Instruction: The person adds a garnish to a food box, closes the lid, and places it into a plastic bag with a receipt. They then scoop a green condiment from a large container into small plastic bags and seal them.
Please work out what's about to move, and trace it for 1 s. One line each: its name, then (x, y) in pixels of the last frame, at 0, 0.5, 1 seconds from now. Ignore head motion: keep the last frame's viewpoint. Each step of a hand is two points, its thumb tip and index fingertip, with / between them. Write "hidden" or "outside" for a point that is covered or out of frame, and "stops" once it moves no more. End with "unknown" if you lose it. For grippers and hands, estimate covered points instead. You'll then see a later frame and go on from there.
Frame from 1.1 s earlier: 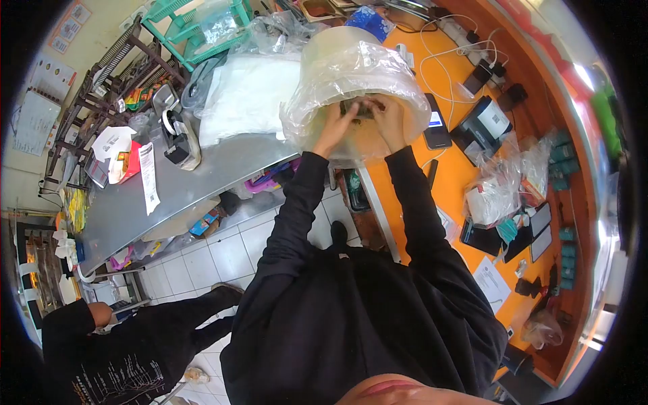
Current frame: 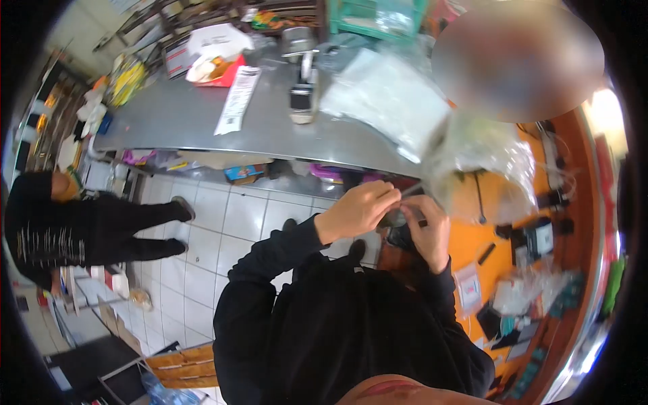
small clear plastic condiment bag: (398, 211) (229, 149) hidden
left hand: (391, 208)/(392, 201) (205, 146)/(204, 145) (229, 49)/(231, 43)
right hand: (404, 210)/(407, 204) (257, 159)/(259, 157) (446, 266)/(449, 263)

